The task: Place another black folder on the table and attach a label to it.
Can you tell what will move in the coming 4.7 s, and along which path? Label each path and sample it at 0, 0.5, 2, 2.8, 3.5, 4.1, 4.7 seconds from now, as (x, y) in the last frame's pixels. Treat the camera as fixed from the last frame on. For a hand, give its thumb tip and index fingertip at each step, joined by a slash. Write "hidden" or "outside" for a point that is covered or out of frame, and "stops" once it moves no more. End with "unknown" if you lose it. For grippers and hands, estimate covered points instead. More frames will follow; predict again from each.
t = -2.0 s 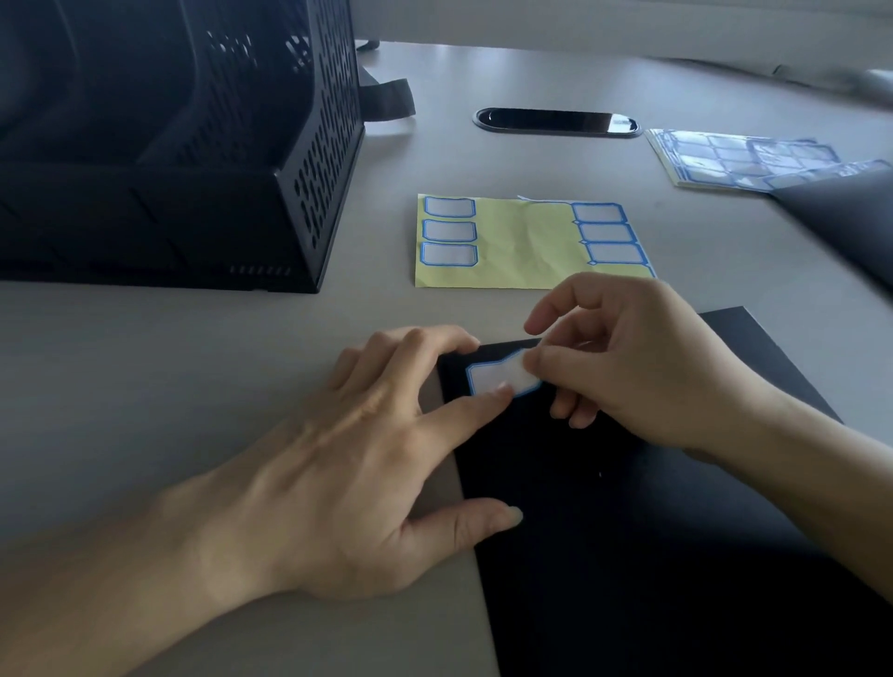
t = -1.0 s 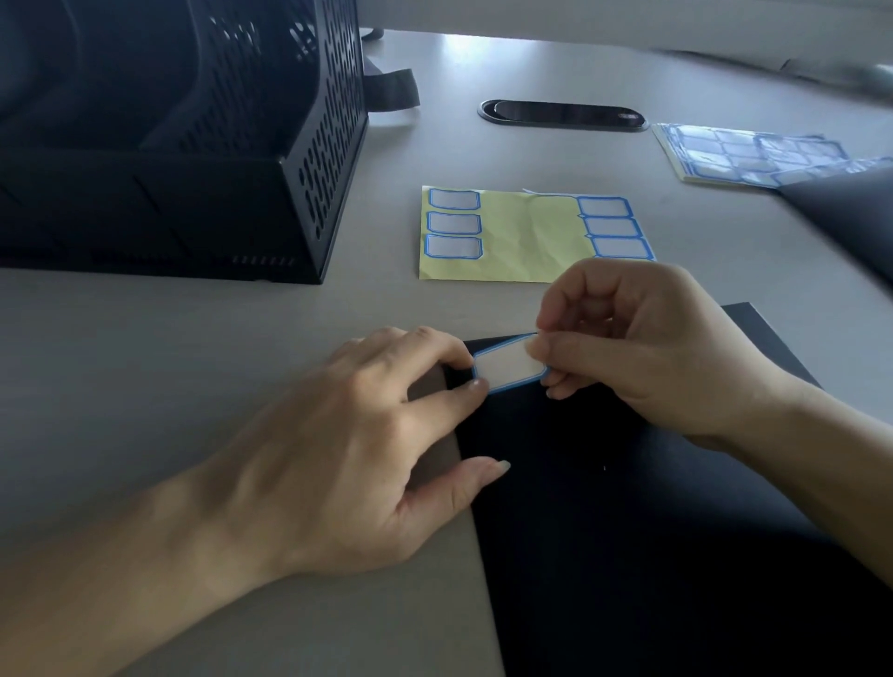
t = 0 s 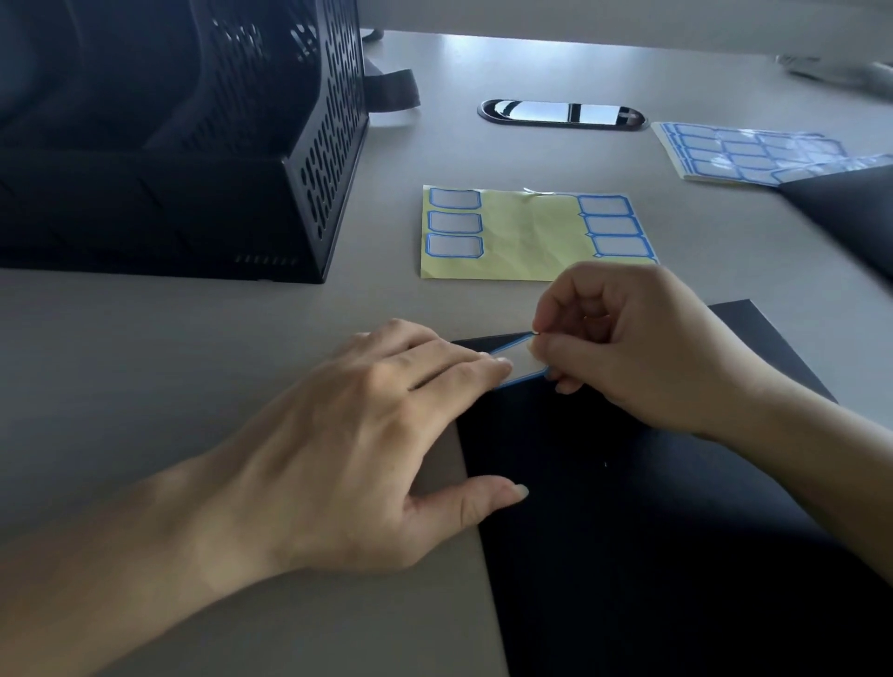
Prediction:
blue-bordered white label: (513, 360) (514, 361) (498, 358) (506, 351) (507, 348) (503, 353) (508, 340)
left hand: (516, 471)/(488, 370) (525, 489)/(504, 375) (567, 482)/(547, 360) (512, 452)/(498, 370) (515, 435)/(514, 366) (484, 391)/(502, 332) (507, 448)/(483, 381)
right hand: (538, 343)/(541, 337) (535, 340)/(538, 336) (559, 305)/(556, 319) (599, 393)/(538, 375) (612, 384)/(500, 354) (596, 372)/(515, 344) (583, 375)/(530, 328)

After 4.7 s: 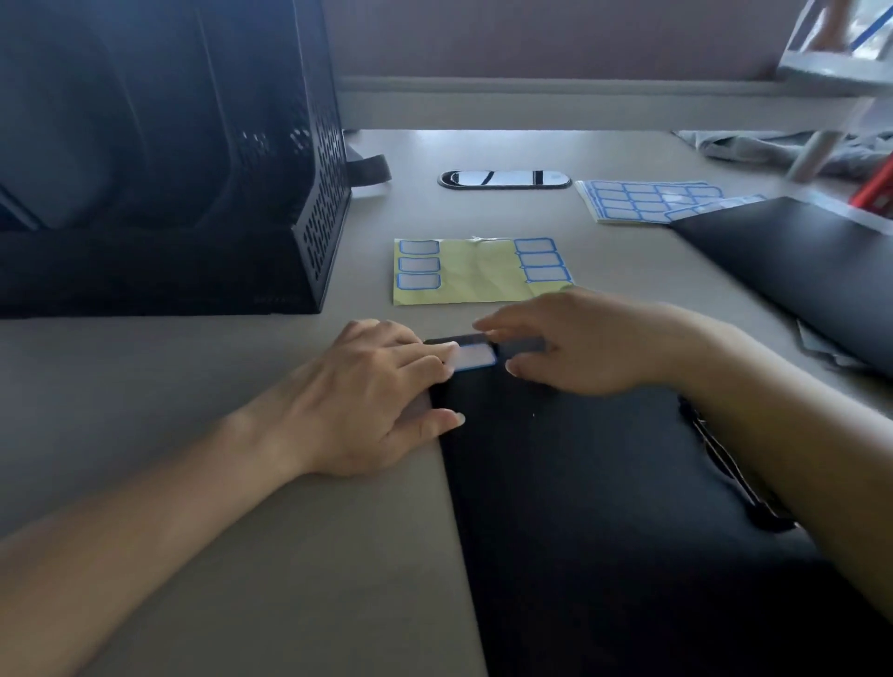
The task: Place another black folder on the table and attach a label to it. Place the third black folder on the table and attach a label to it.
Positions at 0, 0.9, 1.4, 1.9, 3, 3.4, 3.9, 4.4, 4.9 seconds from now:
black clip folder: (607, 475) (611, 490) (463, 340) outside outside (46, 69) (20, 85) stops
black folder with gray spine: (809, 272) (809, 272) (809, 272) (809, 272) (809, 272) (809, 272) (809, 272) (835, 280) (827, 282)
blue-bordered white label: (473, 356) outside outside outside outside outside outside hidden hidden
left hand: (457, 412)/(443, 374) (494, 426)/(444, 337) (239, 199)/(278, 171) unknown
right hand: (511, 361)/(474, 334) (683, 332)/(671, 335) (632, 143)/(620, 104) unknown

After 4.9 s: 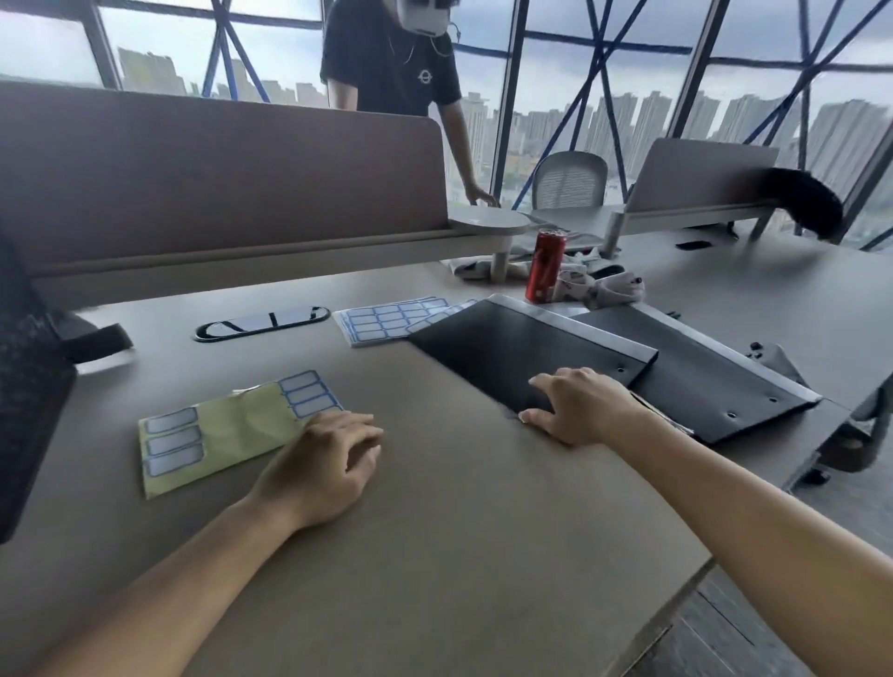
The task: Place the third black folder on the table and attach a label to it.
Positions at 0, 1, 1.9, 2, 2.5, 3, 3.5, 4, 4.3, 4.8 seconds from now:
black folder with gray spine: (530, 352) (516, 372) (363, 514) (356, 534) (341, 546) (395, 585) (369, 550) stops
yellow label backing sheet: (244, 429) (244, 429) (244, 429) (244, 429) (244, 429) (244, 429) (216, 435) (215, 433) (207, 437) (208, 437)
left hand: (375, 449)/(380, 431) (380, 456)/(383, 439) (221, 450)/(246, 459) (241, 489)/(232, 478) (231, 516)/(206, 495) (244, 565)/(188, 552) (153, 474)/(143, 455) (171, 461)/(210, 430) (172, 461)/(205, 451) (182, 461)/(183, 449)
right hand: (524, 407)/(538, 387) (559, 375)/(623, 376) (478, 473)/(483, 522) (469, 486)/(486, 542) (433, 464)/(484, 467) (236, 444)/(259, 422) (213, 416)/(231, 419) (227, 421)/(216, 420) stops

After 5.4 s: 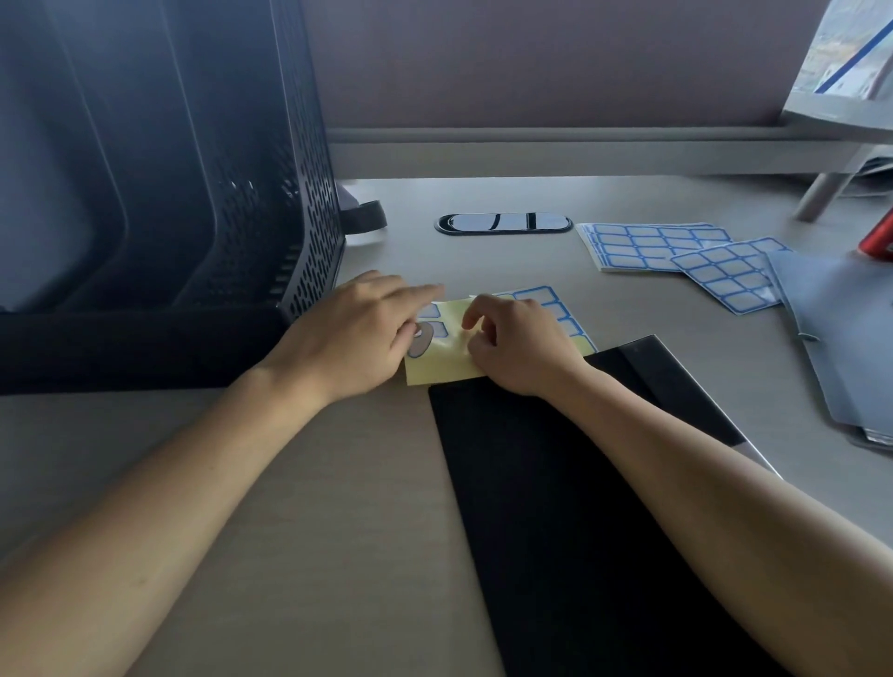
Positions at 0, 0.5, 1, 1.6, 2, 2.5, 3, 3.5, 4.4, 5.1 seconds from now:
blue-bordered white label: (420, 339) (452, 321) (445, 326) (450, 314) (475, 286) (492, 320) (484, 383) (461, 393) (464, 365) (479, 400)
left hand: (408, 321)/(435, 291) (443, 305)/(439, 314) (435, 311)/(425, 337) (432, 309)/(427, 304) (430, 356)/(444, 344) (475, 469)/(474, 424) (445, 425)/(445, 397) (450, 407)/(456, 383) (444, 364)/(440, 350) (456, 400)/(440, 377)
right hand: (478, 329)/(463, 321) (477, 327)/(463, 320) (449, 313)/(455, 322) (466, 308)/(470, 296) (486, 285)/(475, 281) (479, 339)/(477, 321) (471, 395)/(477, 376) (467, 372)/(461, 376) (485, 361)/(481, 351) (497, 396)/(497, 384)

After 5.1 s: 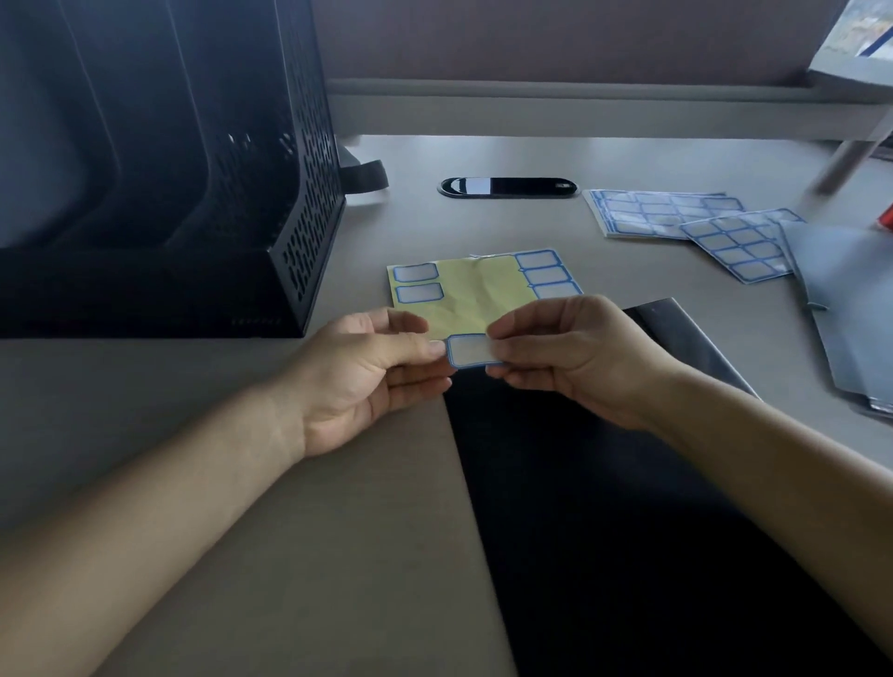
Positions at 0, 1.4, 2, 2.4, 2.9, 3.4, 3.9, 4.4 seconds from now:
blue-bordered white label: (472, 350) (476, 359) (475, 359) (477, 358) (480, 358) (486, 354) (490, 356) (494, 356)
left hand: (448, 352)/(433, 328) (423, 392)/(453, 379) (429, 393)/(455, 370) (425, 395)/(461, 368) (472, 411)/(468, 372) (481, 420)/(470, 373) (500, 425)/(482, 369) (511, 417)/(491, 364)
right hand: (490, 350)/(491, 337) (494, 352)/(485, 345) (492, 349)/(481, 342) (492, 349)/(481, 341) (491, 347)/(482, 340) (500, 335)/(513, 334) (498, 336)/(509, 338) (498, 336)/(507, 339)

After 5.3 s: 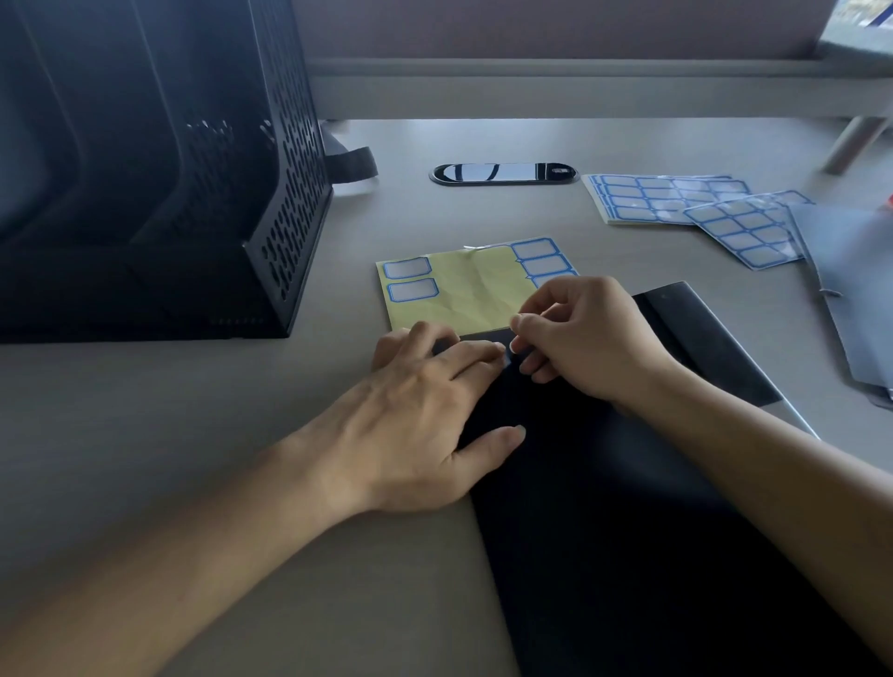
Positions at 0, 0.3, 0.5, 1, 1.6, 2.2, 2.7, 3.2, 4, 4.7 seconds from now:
black folder with gray spine: (639, 472) (639, 472) (639, 472) (639, 472) (639, 472) (639, 472) (645, 477) (632, 450) (441, 174) hidden
blue-bordered white label: (502, 359) (480, 358) (481, 357) (479, 357) (477, 361) (519, 565) stops
left hand: (526, 427)/(505, 356) (481, 400)/(465, 338) (471, 407)/(458, 366) (482, 413)/(467, 379) (492, 424)/(466, 382) (497, 460)/(471, 360) (579, 533)/(503, 402) (582, 468)/(428, 338) unknown
right hand: (519, 319)/(517, 333) (531, 321)/(520, 327) (548, 334)/(501, 351) (549, 386)/(469, 346) (549, 394)/(473, 375) (568, 310)/(533, 323) (708, 355)/(721, 359) (739, 245)/(750, 317) outside unknown

